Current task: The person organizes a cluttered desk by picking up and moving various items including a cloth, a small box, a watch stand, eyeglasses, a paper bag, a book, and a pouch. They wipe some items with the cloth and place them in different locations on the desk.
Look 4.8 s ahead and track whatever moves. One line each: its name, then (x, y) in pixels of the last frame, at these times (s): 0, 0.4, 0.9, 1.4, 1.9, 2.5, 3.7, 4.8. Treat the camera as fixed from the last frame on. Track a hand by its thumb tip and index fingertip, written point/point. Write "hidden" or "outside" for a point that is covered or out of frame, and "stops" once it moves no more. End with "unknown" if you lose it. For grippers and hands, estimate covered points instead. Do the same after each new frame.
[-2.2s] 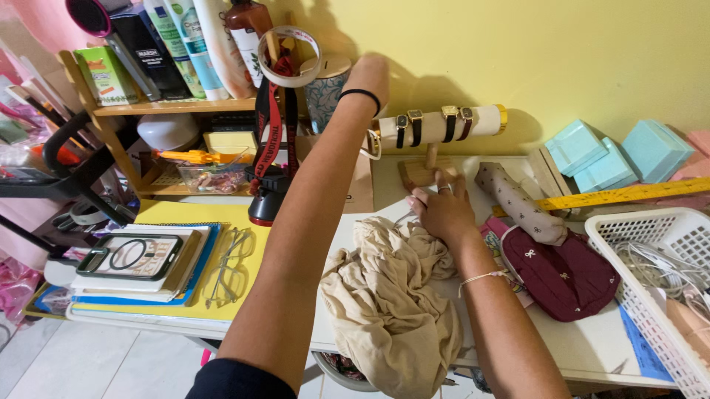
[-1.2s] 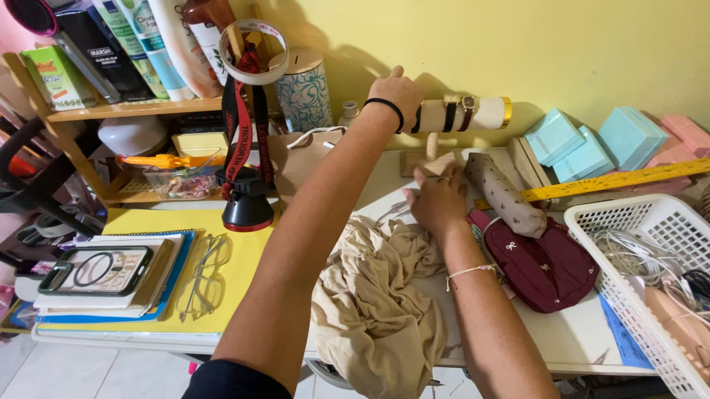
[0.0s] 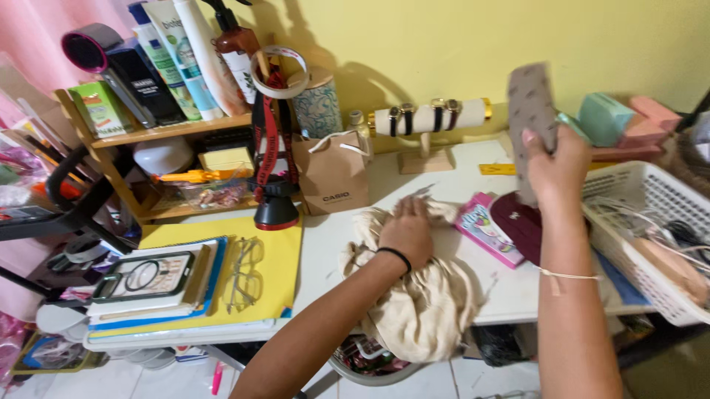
beige cloth: (413, 286) (422, 286) (422, 286) (422, 286) (417, 303) (428, 281) (444, 273) (444, 273)
taupe patterned pencil case: (532, 124) (515, 176) (442, 206) (431, 207) (289, 209) (299, 185) (294, 254) (310, 284)
maroon pouch with bows: (519, 227) (519, 227) (548, 223) (557, 194) (337, 250) (320, 226) (341, 209) (346, 213)
pink unicorn book: (486, 229) (486, 229) (486, 229) (486, 229) (486, 229) (486, 229) (486, 229) (512, 235)
left hand: (423, 233)/(416, 197) (476, 191)/(453, 172) (447, 195)/(448, 201) (421, 179)/(429, 187) (321, 232)/(310, 191) (316, 217)/(296, 174) (301, 260)/(279, 248) (335, 235)/(323, 231)
right hand: (526, 130)/(534, 131) (544, 156)/(509, 153) (498, 239)/(533, 208) (545, 181)/(548, 179) (369, 209)/(350, 214) (370, 225)/(376, 221) (357, 212)/(359, 202) (496, 242)/(518, 206)

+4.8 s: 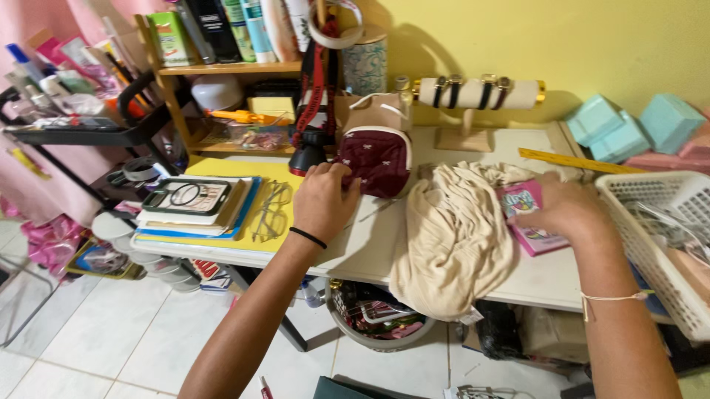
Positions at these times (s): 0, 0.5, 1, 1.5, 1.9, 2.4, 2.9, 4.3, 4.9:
beige cloth: (455, 236) (455, 236) (455, 236) (455, 236) (455, 236) (455, 236) (514, 235) (522, 149) (477, 138)
taupe patterned pencil case: (327, 216) (311, 217) stops
pink unicorn book: (532, 216) (542, 148) (358, 181) (363, 165) stops
white plastic basket of cables: (663, 242) (663, 242) (663, 242) (663, 242) (663, 242) (663, 242) (663, 242) outside (645, 220)
left hand: (357, 181)/(347, 176) (417, 190)/(403, 166) (355, 167)/(355, 145) (354, 162)/(343, 115) (341, 151)/(347, 121) (368, 170)/(361, 142) (517, 224)/(518, 195) (519, 146)/(497, 128) (479, 137)/(451, 125)
right hand: (515, 224)/(547, 193) (494, 180)/(593, 112) (374, 192)/(376, 177) (373, 177)/(384, 165) (376, 177)/(390, 163) (399, 161)/(411, 145) (552, 155)/(544, 161) (601, 217)/(598, 210) (552, 256)/(537, 243)

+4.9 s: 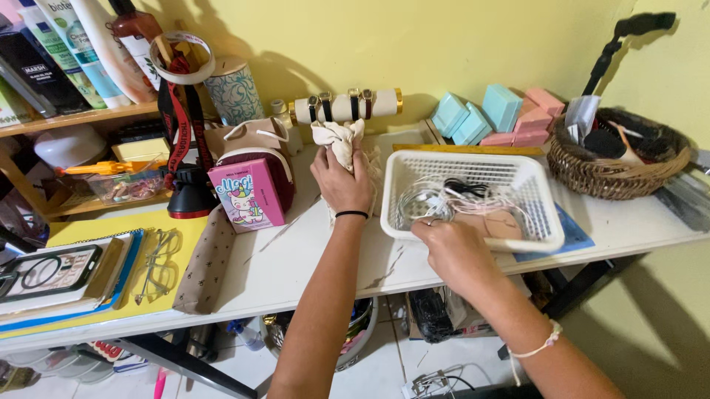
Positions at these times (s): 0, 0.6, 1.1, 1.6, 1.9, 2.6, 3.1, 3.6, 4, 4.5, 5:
beige cloth: (344, 155) (337, 154) (354, 179) (374, 215) (498, 236) (412, 245) stops
white plastic basket of cables: (470, 202) (460, 197) (474, 194) (539, 148) (518, 154) (445, 187) (449, 191) (450, 189) (461, 187) stops
blue collagen eye mask packet: (568, 235) (568, 235) (568, 235) (568, 235) (568, 235) (568, 235) (535, 230) (545, 242) (589, 200) (410, 218) (161, 272)
left hand: (357, 152)/(331, 145) (353, 155)/(322, 139) (368, 172)/(343, 159) (382, 209)/(372, 206) (467, 201)/(462, 206) (370, 179)/(373, 162) (371, 172)/(369, 163) (372, 171)/(366, 168) (403, 177)/(374, 158) (373, 197)/(374, 194) (168, 243)/(178, 239)
right hand: (435, 246)/(421, 237) (449, 266)/(419, 200) (455, 233)/(427, 224) (515, 199)/(489, 187) (500, 203)/(469, 193) (513, 227)/(517, 180) (532, 250)/(546, 224) (563, 260)/(543, 242) (599, 189)/(580, 184) (420, 197)/(414, 185) (206, 229)/(203, 225)

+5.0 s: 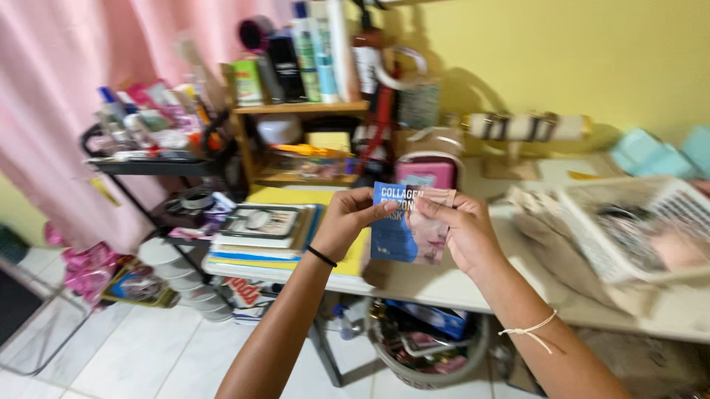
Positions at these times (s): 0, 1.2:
blue collagen eye mask packet: (410, 224) (182, 276)
left hand: (391, 206)/(394, 205) (173, 272)/(179, 266)
right hand: (426, 203)/(418, 199) (196, 261)/(191, 260)

